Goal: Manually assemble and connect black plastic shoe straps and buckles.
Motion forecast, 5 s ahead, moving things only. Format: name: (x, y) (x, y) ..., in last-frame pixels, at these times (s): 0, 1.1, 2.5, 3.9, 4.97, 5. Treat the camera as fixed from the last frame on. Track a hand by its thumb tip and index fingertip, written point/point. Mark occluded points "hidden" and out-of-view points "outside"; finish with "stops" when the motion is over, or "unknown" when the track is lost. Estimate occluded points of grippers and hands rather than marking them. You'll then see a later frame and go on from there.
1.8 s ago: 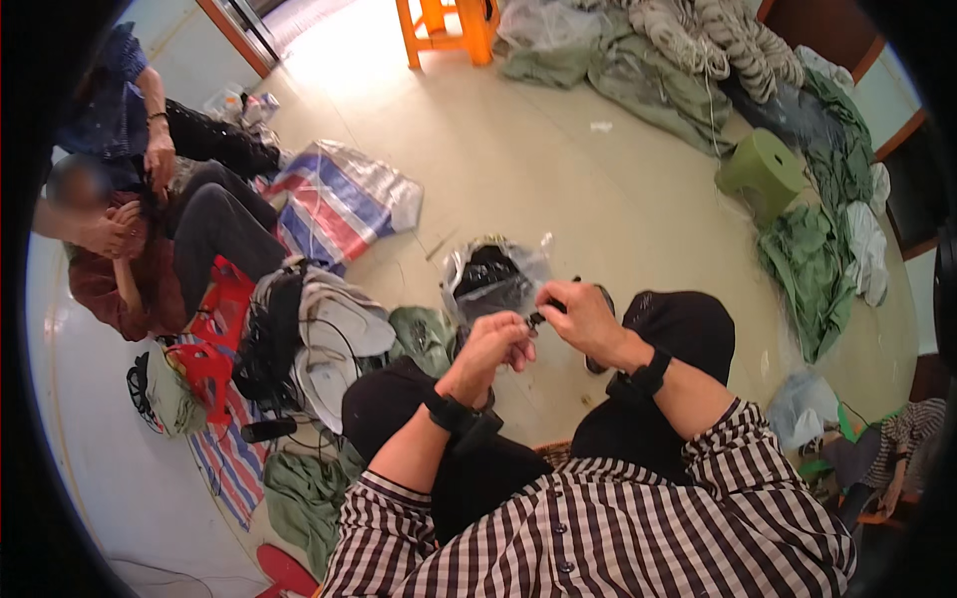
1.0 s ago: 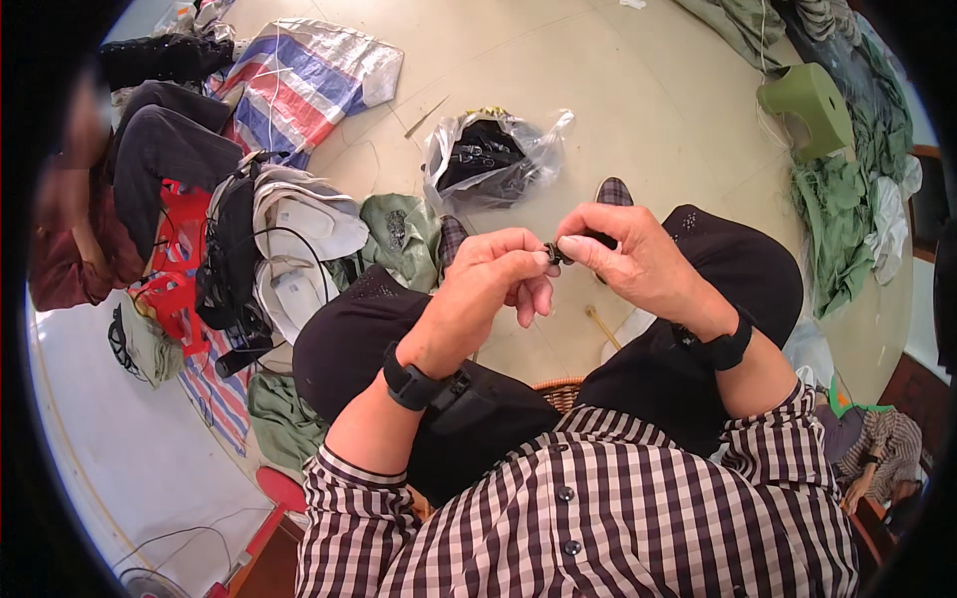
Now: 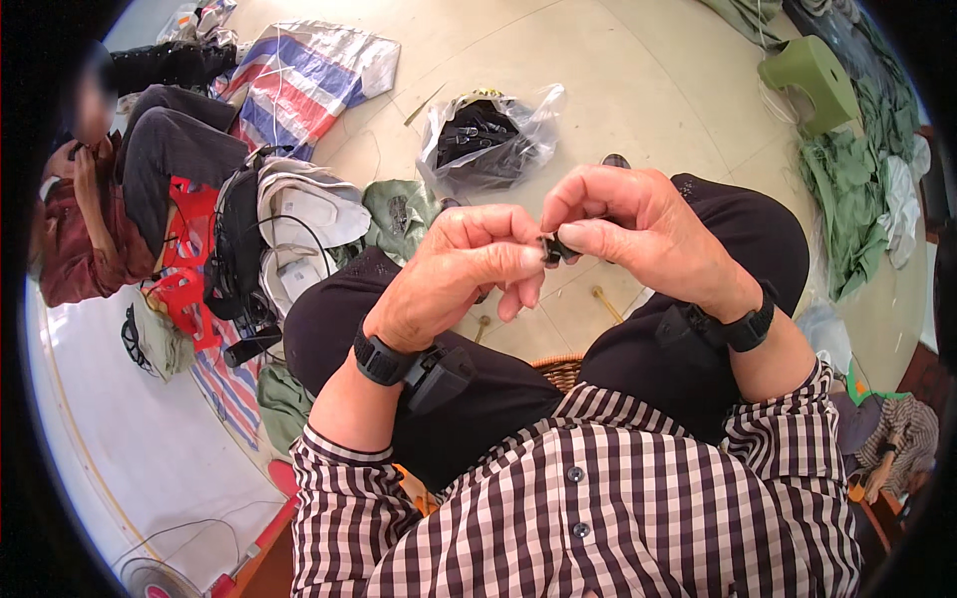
black shoe strap: (558, 248) (557, 264) (568, 283) (570, 263) (556, 276) (557, 271)
small metal buckle: (552, 250) (579, 256) (569, 282) (566, 262) (555, 259) (557, 253)
left hand: (538, 245)/(541, 258) (524, 253)/(541, 263) (527, 282)/(532, 307) (536, 273)/(538, 294) (520, 243)/(535, 252) (516, 234)/(534, 240)
right hand: (568, 235)/(557, 229) (570, 272)/(565, 239) (583, 297)/(567, 260) (575, 284)/(567, 246) (566, 266)/(554, 248) (566, 256)/(553, 242)

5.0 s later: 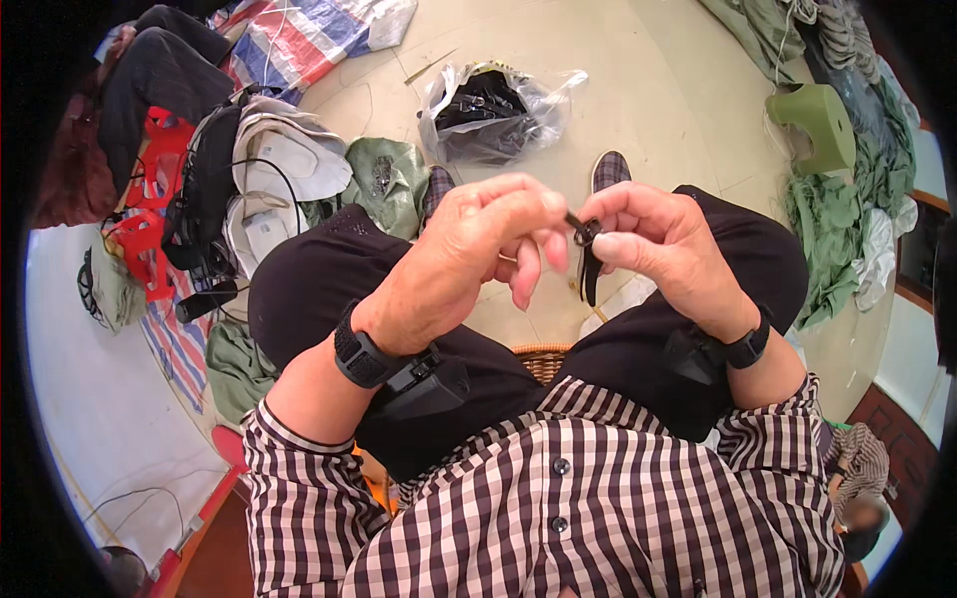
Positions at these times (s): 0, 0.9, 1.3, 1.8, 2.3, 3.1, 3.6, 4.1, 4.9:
black shoe strap: (588, 251) (582, 246) (593, 252) (508, 195) (523, 203) (515, 202) (516, 198) (536, 196) (565, 228)
small metal buckle: (588, 233) (599, 246) (681, 153) (640, 178) (613, 207) (585, 218) (589, 212) (606, 200) (632, 181)
left hand: (554, 204)/(567, 215) (585, 260)/(584, 266) (592, 266)/(586, 281) (557, 213)/(558, 218) (570, 215)/(577, 226) (571, 211)/(575, 232) (572, 207)/(579, 226) (566, 223)/(577, 222) (568, 231)/(581, 237)
right hand: (600, 237)/(583, 221) (606, 234)/(595, 212) (677, 167)/(663, 142) (663, 167)/(617, 177) (631, 198)/(584, 181) (625, 191)/(594, 191) (595, 232)/(590, 196) unknown

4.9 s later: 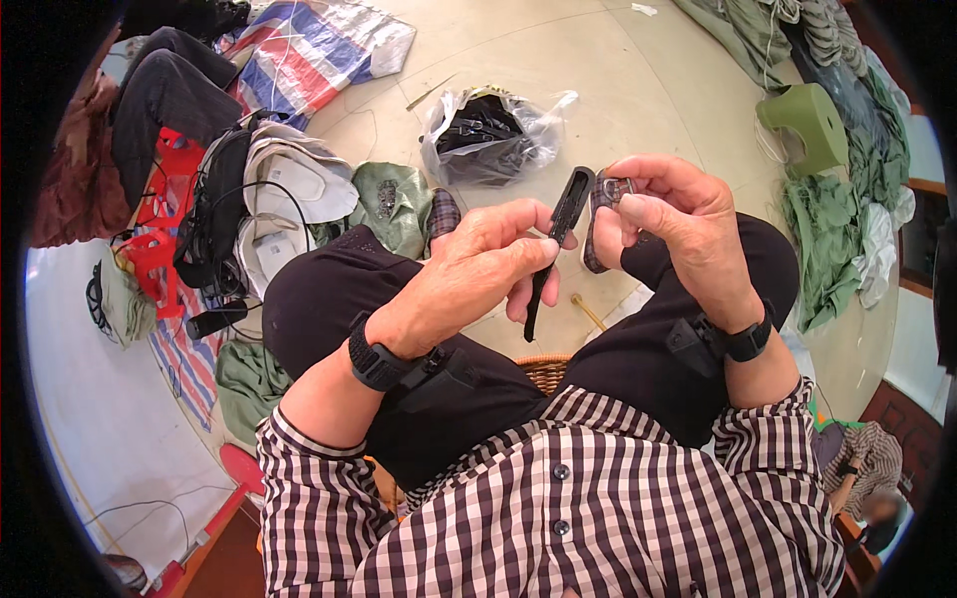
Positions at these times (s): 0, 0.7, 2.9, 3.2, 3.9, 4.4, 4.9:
black shoe strap: (555, 239) (564, 243) (576, 257) (581, 245) (576, 253) (574, 258) (577, 262)
small metal buckle: (615, 191) (613, 206) (577, 259) (579, 248) hidden hidden (582, 258)
left hand: (557, 241)/(571, 247) (553, 250)/(578, 259) (566, 251)/(566, 272) (570, 244)/(573, 266) (562, 228)/(563, 238) (563, 259)/(556, 269) (565, 253)/(566, 269)
right hand: (625, 203)/(611, 171) (624, 220)/(604, 192) (590, 262)/(580, 235) (586, 259)/(577, 234) (579, 250)/(582, 237) (572, 271)/(579, 251) (583, 275)/(579, 247)

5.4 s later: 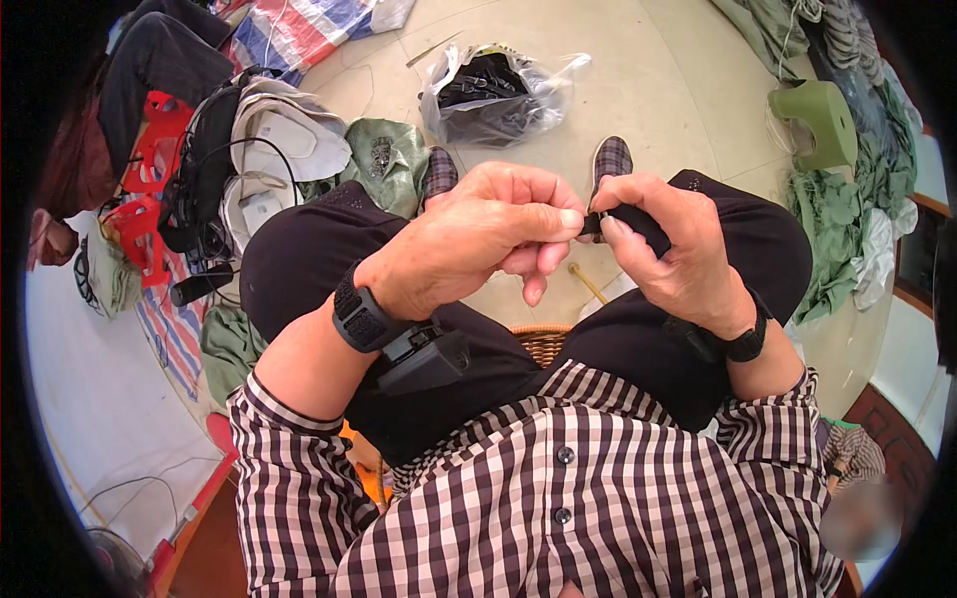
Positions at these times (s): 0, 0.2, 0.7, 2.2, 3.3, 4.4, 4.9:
black shoe strap: (594, 224) (602, 236) (603, 260) (605, 264) (604, 262) (606, 282) (600, 284)
small metal buckle: (603, 223) (612, 232) (616, 258) (631, 263) (624, 267) (607, 282) (614, 286)
left hand: (581, 212)/(584, 229) (587, 222)/(593, 237) (588, 244)/(592, 253) (589, 225)/(600, 251) (578, 226)/(588, 236) (593, 271)/(578, 287) (591, 271)/(583, 296)
right hand: (609, 227)/(607, 206) (620, 227)/(620, 206) (628, 263)/(626, 236) (633, 281)/(637, 240) (630, 279)/(637, 248) (616, 297)/(614, 263) (619, 300)/(619, 260)

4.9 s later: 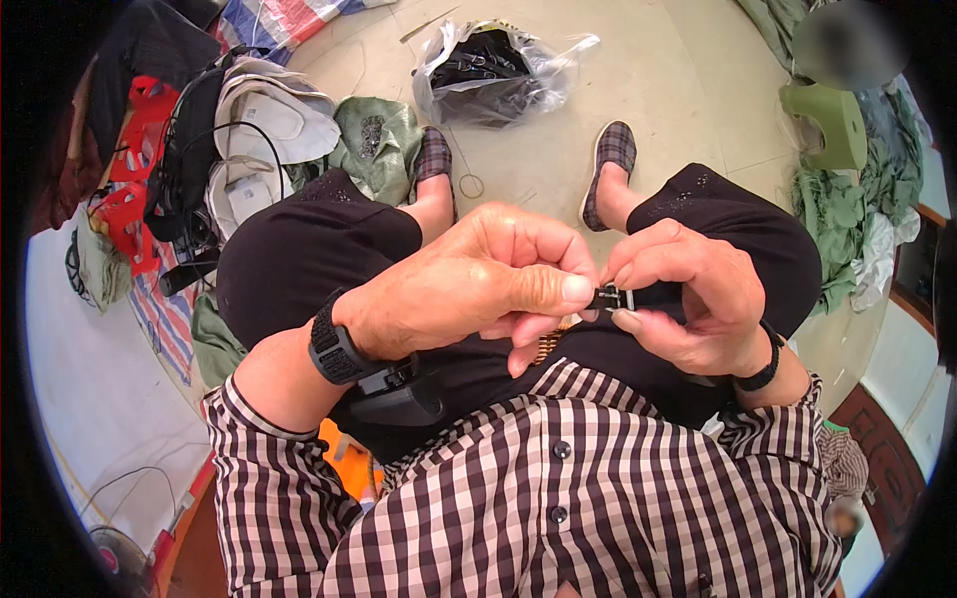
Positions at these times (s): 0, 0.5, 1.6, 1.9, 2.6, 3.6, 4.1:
black shoe strap: (604, 298) (606, 289) (606, 287) (606, 284) (598, 285) (596, 292) (593, 323)
small metal buckle: (619, 299) (619, 288) (618, 290) (623, 281) (611, 284) (606, 294) (605, 324)
left hand: (595, 285)/(584, 310) (591, 274)/(591, 293) (596, 264)/(588, 290) (592, 264)/(577, 294) (588, 264)/(577, 295) (589, 272)/(577, 303) (597, 299)/(574, 330)
right hand: (623, 312)/(626, 274) (625, 305)/(629, 270) (616, 306)/(626, 270) (613, 315)/(622, 265) (611, 308)/(618, 262) (606, 299)/(613, 271) (615, 322)/(608, 307)

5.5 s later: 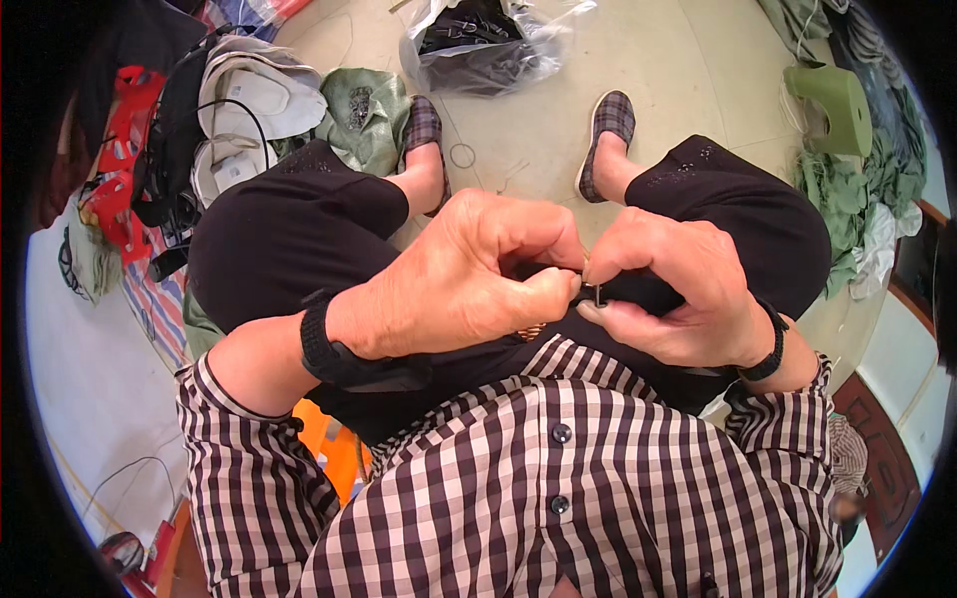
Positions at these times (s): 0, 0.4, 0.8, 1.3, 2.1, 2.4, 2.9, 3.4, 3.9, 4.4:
black shoe strap: (586, 289) (578, 279) (579, 288) (592, 287) (601, 277) (600, 277) (597, 272) (592, 285) (591, 293) (585, 287)
small metal buckle: (594, 292) (599, 282) (600, 294) (608, 288) (616, 274) (617, 273) (611, 272) (597, 285) (602, 295) (588, 289)
left hand: (561, 284)/(561, 290) (557, 272)/(552, 269) (562, 293)/(549, 291) (582, 288)/(576, 302) (587, 263)/(575, 288) (583, 263)/(571, 288) (582, 254)/(568, 280) (585, 276)/(555, 298) (582, 278)/(558, 304) (563, 279)/(556, 292)
right hand: (608, 303)/(601, 270) (621, 294)/(603, 267) (611, 292)/(603, 275) (618, 283)/(610, 266) (615, 302)/(622, 256) (611, 304)/(625, 254) (616, 294)/(619, 253) (605, 311)/(599, 265) (603, 313)/(602, 270) (599, 303)/(597, 270)

